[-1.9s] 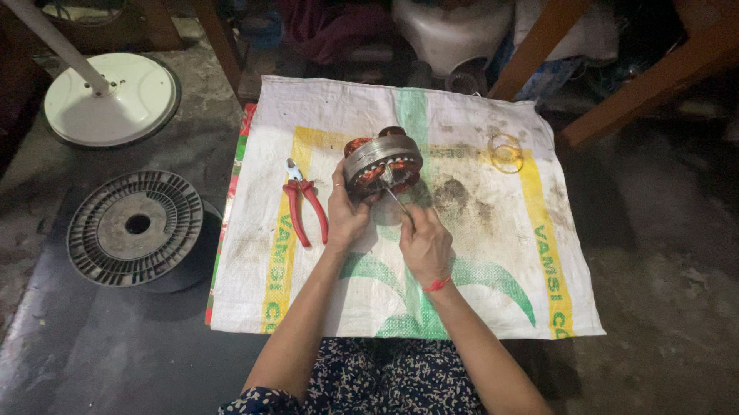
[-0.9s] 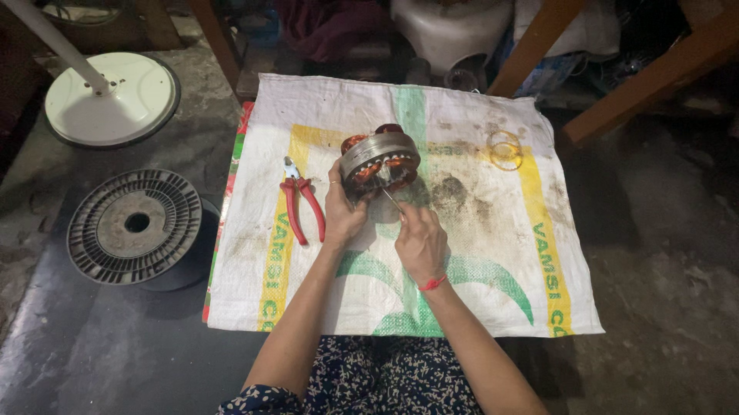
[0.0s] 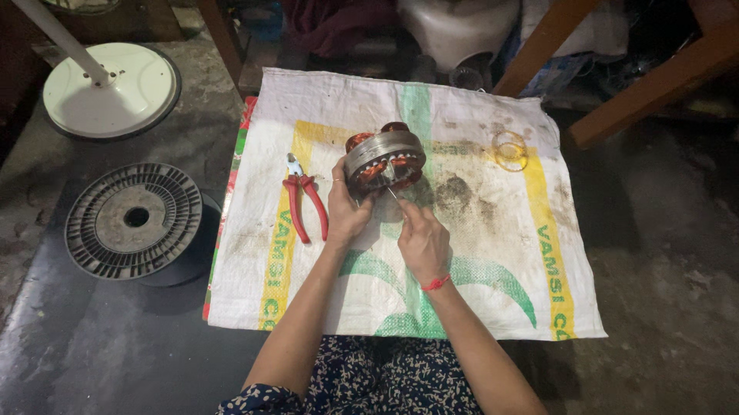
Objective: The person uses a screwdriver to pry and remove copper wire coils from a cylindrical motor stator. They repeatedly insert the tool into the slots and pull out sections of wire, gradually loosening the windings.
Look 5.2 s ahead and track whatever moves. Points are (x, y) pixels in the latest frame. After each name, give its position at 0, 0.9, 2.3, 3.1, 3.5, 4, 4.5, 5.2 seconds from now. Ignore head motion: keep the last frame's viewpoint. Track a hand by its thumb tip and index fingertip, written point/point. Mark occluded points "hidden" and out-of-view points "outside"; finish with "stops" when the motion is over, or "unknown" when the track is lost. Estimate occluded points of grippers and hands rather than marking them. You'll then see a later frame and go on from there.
green-handled screwdriver: (403, 209) (404, 209) (405, 207) (428, 219) (451, 220) stops
right hand: (409, 218)/(402, 199) (408, 208)/(403, 199) (409, 206)/(402, 195) (437, 215)/(432, 204) (389, 187)/(397, 185) (385, 189)/(392, 189) (442, 189)/(445, 192) (453, 178)/(462, 176)

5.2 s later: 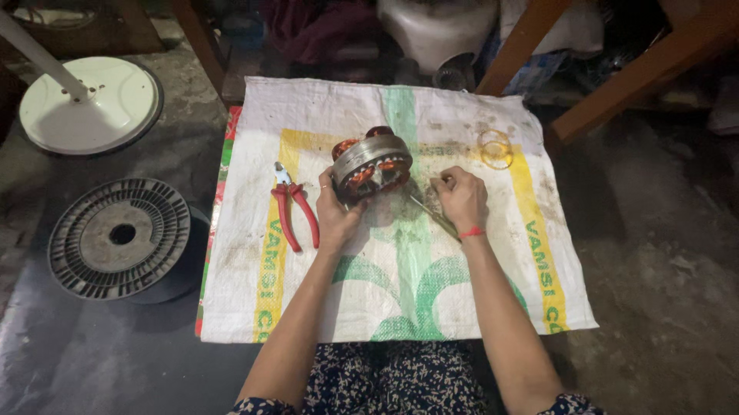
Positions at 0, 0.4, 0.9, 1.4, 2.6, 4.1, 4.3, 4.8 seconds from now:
green-handled screwdriver: (440, 220) (440, 220) (440, 220) (440, 211) (462, 208) (412, 220) (412, 219) (407, 217)
coiled copper wire rings: (495, 150) (495, 153) (464, 155) (468, 160) stops
left hand: (368, 199)/(336, 166) (366, 200)/(336, 166) (370, 201)/(337, 167) (403, 153)/(371, 111) (394, 135)/(370, 124) (363, 180)/(339, 153) (363, 180)/(339, 153) (384, 195)/(334, 152)
right hand: (437, 179)/(445, 177) (482, 166)/(487, 161) (437, 169)/(444, 161) (437, 219)/(443, 213) (448, 212)/(453, 201) (408, 217)/(411, 209) (408, 217)/(410, 210) (408, 224)/(411, 207)

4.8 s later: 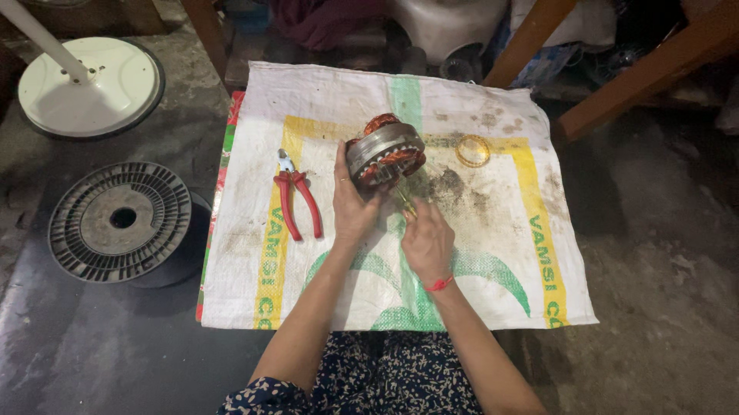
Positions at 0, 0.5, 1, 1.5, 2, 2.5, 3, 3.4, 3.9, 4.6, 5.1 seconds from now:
green-handled screwdriver: (411, 210) (402, 202) (407, 201) (420, 192) (445, 198) (464, 198) stops
left hand: (388, 187)/(338, 141) (391, 185)/(331, 145) (388, 185)/(332, 146) (388, 188)/(335, 147) (390, 190)/(335, 146) (387, 185)/(335, 147) (385, 187)/(333, 150) (380, 189)/(333, 148) (381, 186)/(333, 149) (388, 190)/(336, 148) (358, 173)/(341, 150)
right hand: (411, 216)/(415, 199) (400, 207)/(406, 201) (401, 206)/(407, 202) (406, 193)/(409, 190) (429, 196)/(441, 191) (392, 184)/(400, 178) (391, 187)/(397, 178) (389, 190)/(394, 187) (390, 187)/(395, 187) (444, 166)/(450, 170) (405, 175)/(422, 140)

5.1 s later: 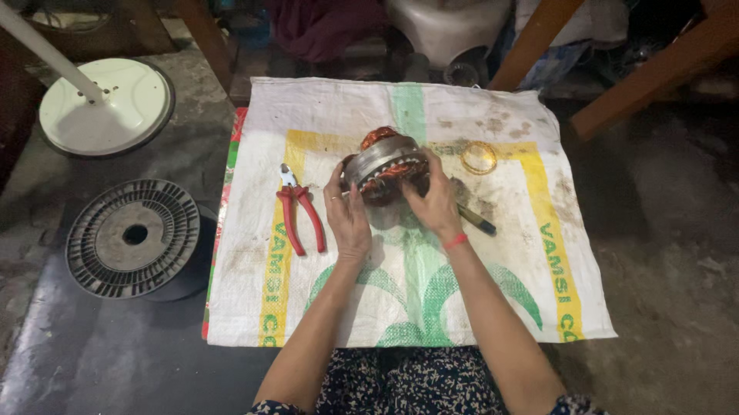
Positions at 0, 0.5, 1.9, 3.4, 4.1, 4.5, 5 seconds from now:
green-handled screwdriver: (466, 213) (466, 213) (416, 208) (404, 210) stops
left hand: (355, 184)/(337, 161) (359, 186)/(338, 155) (382, 200)/(343, 152) stops
right hand: (404, 183)/(420, 147) (423, 172)/(415, 131) (415, 209)/(413, 202) stops

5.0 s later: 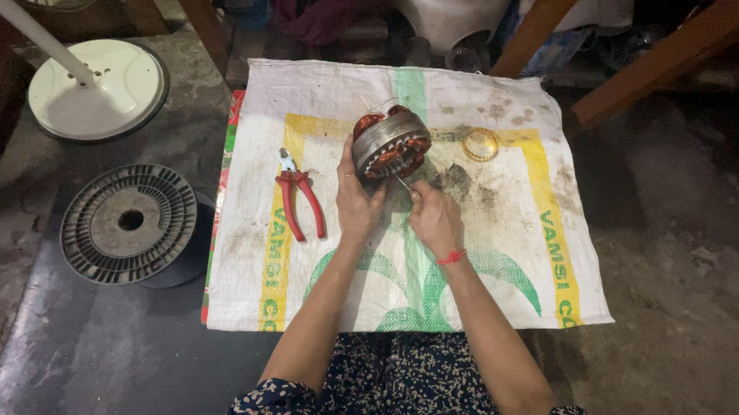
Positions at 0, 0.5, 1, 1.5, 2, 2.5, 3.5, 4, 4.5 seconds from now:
right hand: (419, 195)/(412, 189) (417, 195)/(412, 187) (418, 194)/(414, 189) (414, 190)/(415, 187) (415, 185)/(414, 186) (415, 187)/(416, 189) (414, 190)/(405, 175) (418, 187)/(403, 172) (419, 184)/(407, 176)

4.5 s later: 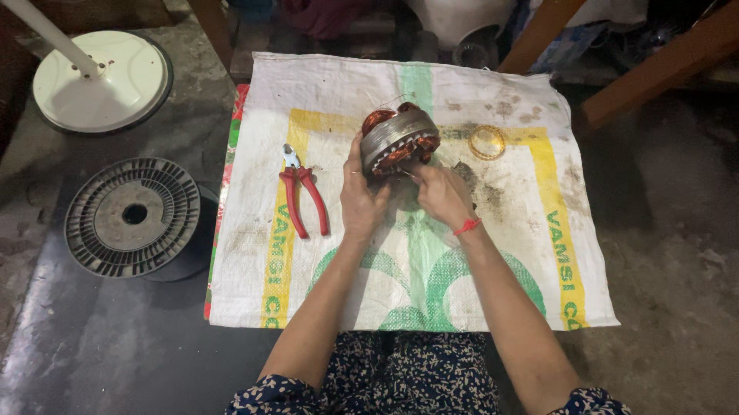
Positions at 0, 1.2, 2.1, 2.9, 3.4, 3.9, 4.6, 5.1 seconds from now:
motor stator with copper windings: (400, 141) (399, 141) (401, 143) (398, 144) (393, 145) (386, 149) (400, 143) (399, 143)
green-handled screwdriver: (420, 182) (444, 195) (472, 203) (472, 203) (471, 203) (468, 202) (431, 180) (428, 180)
left hand: (390, 183)/(354, 134) (393, 183)/(354, 133) (393, 186)/(355, 134) (394, 183)/(355, 133) (413, 228)/(388, 198) (425, 215)/(408, 180) (421, 217)/(408, 199) (422, 216)/(407, 198)
right hand: (425, 182)/(413, 175) (443, 195)/(439, 178) (406, 176)/(410, 173) (468, 163)/(479, 158) (461, 206)/(461, 197) (461, 206)/(458, 196) (429, 186)/(429, 182) (428, 187)/(426, 180)

